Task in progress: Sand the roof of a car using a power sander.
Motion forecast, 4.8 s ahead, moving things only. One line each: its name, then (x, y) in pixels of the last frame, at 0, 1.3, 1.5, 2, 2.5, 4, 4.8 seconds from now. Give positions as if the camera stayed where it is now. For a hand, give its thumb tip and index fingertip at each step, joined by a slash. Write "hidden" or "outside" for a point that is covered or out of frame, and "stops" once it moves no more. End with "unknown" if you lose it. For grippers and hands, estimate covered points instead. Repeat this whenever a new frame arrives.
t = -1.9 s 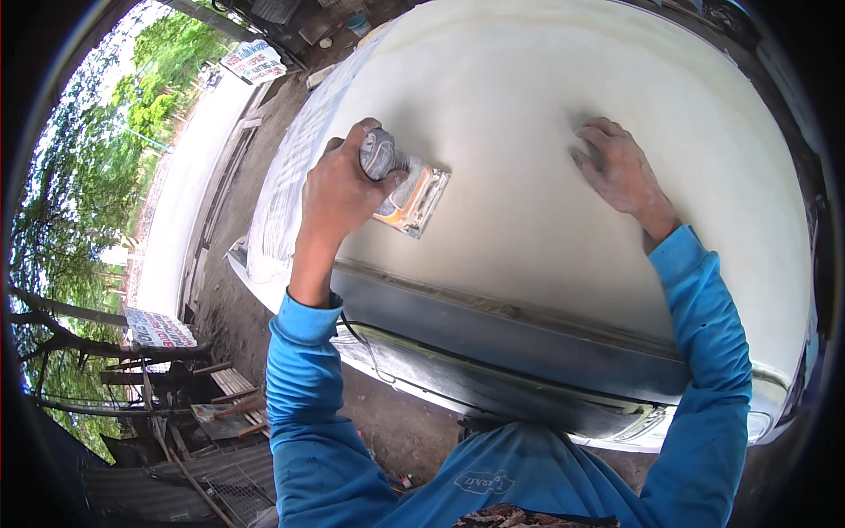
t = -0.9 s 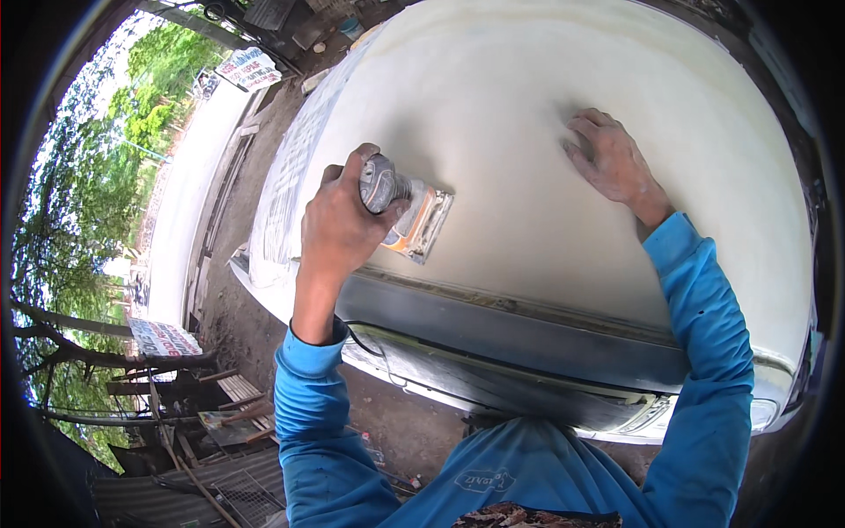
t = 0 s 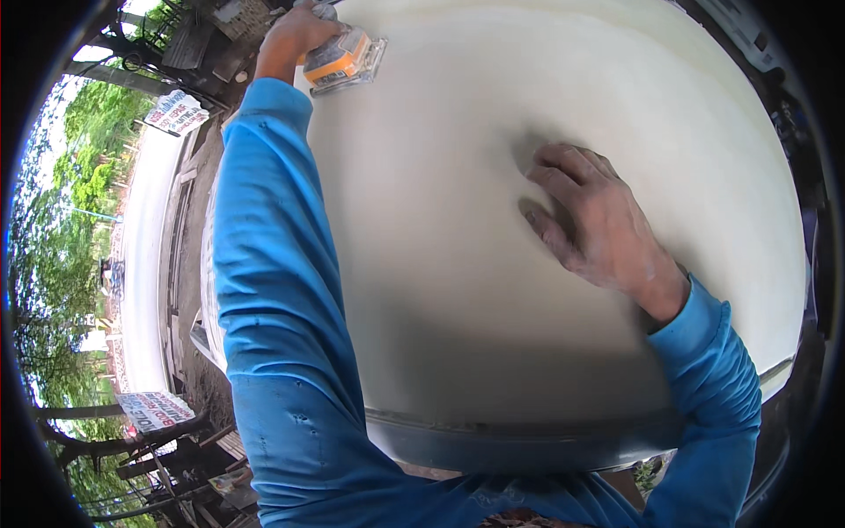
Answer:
orange and gray corded power sander: (341, 58) (326, 273) (332, 150) (324, 77) (325, 209) (370, 54) (367, 78)
left hand: (323, 45)/(319, 38) (317, 256)/(272, 199) (329, 126)/(295, 91) (326, 51)/(301, 28) (311, 192)/(276, 142) (380, 29)/outside (372, 50)/(343, 20)
right hand: (542, 212)/(541, 174) (529, 196)/(531, 169) (533, 199)/(535, 173) (508, 250)/(515, 223) (524, 201)/(532, 179) (512, 222)/(516, 196) (551, 144)/(550, 126)

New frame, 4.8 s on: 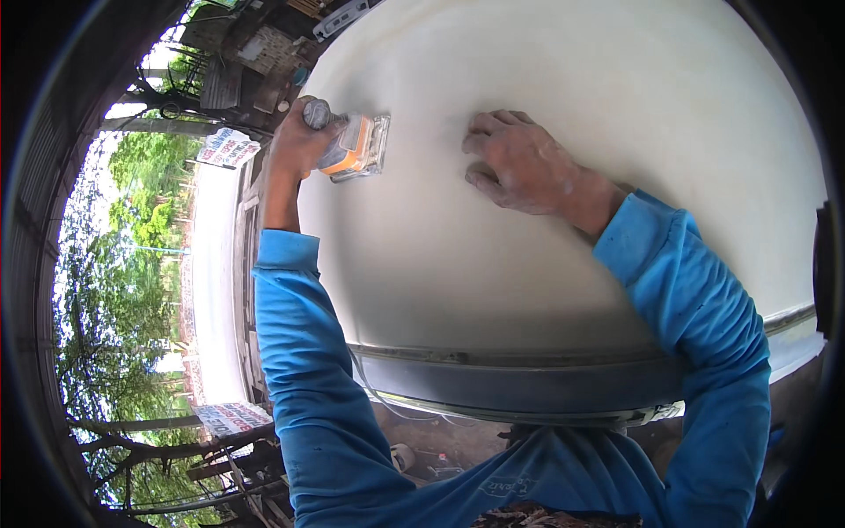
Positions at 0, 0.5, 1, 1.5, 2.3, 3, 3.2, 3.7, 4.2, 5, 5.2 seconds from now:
orange and gray corded power sander: (347, 143) (392, 134) (364, 143) (315, 180) (437, 151) (370, 120) (395, 140) (476, 311) (448, 58) (767, 100) hidden
left hand: (342, 123)/(318, 101) (388, 111)/(356, 81) (358, 121)/(332, 95) (308, 163)/(287, 152) (437, 114)/(411, 84) (360, 76)/(340, 70) (341, 86)/(347, 72) (317, 276)/(321, 256) (319, 254)/(316, 244) (325, 262)/(320, 250) (328, 263)/(323, 249)
right hand: (476, 169)/(477, 152) (462, 194)/(458, 173) (452, 209)/(451, 190) (510, 172)/(504, 155) (501, 172)/(486, 142) (497, 181)/(479, 146) (481, 182)/(459, 111) (495, 307)/(444, 253) (429, 53)/(416, 22) unknown

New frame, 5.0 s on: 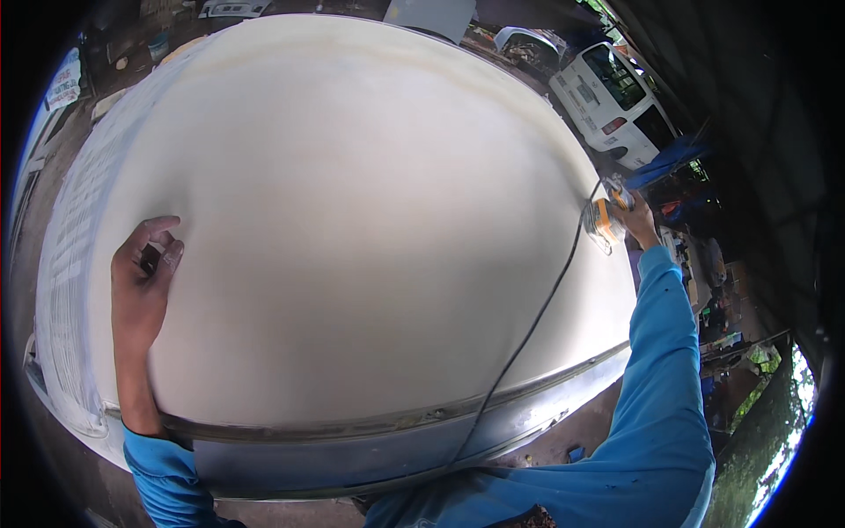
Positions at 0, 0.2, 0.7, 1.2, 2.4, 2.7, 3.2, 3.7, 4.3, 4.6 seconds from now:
orange and gray corded power sander: (606, 216) (628, 251) (564, 152) (398, 60) (492, 166) (482, 149) (431, 88) (357, 103) (449, 161) (559, 216)
left hand: (174, 249)/(176, 226) (177, 254)/(179, 227) (176, 254)/(180, 228) (180, 259)/(182, 230) (179, 239)/(181, 221) (180, 243)/(182, 224) (182, 242)/(181, 224) (173, 223)/(173, 210) stops
right hand: (610, 206)/(623, 192) (627, 237)/(639, 227) (565, 141)/(574, 123) (384, 42)/(399, 20) (502, 161)/(507, 120) (495, 140)/(487, 98) (460, 70)/(455, 44) (340, 75)/(350, 39) (440, 131)/(448, 111) (564, 188)/(571, 180)

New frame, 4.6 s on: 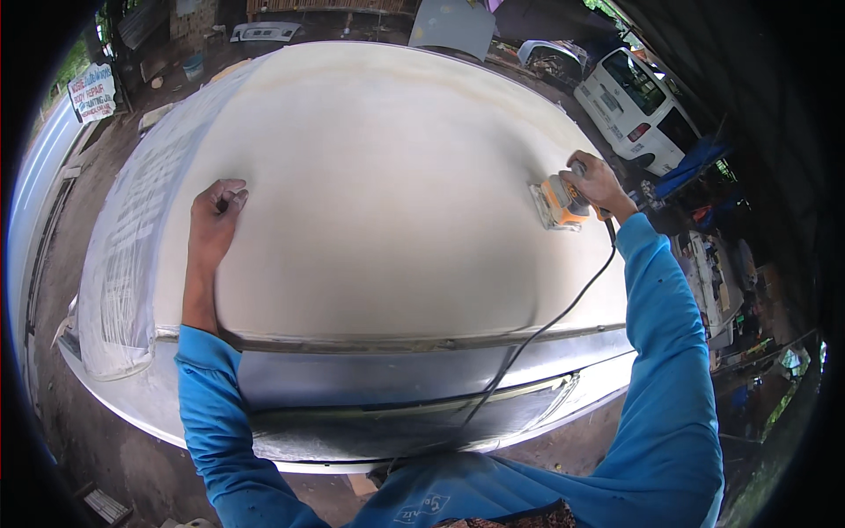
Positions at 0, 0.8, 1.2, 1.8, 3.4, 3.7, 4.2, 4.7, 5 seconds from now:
orange and gray corded power sander: (562, 199) (394, 152) (326, 163) (472, 171) (359, 156) (303, 155) (423, 166) (559, 216) (572, 227)
left hand: (242, 193)/(242, 186) (251, 192)/(248, 184) (355, 76)/(338, 49) (544, 130)/(511, 131) (414, 78)/(387, 86) (347, 67)/(321, 84) (487, 102)/(456, 108) (626, 201)/(603, 194) (638, 217)/(616, 208)
right hand: (563, 174)/(571, 168) (374, 130)/(387, 110) (292, 134)/(288, 108) (459, 146)/(454, 123) (332, 132)/(327, 104) (272, 138)/(266, 111) (399, 149)/(389, 118) (559, 202)/(560, 177) (575, 210)/(579, 187)

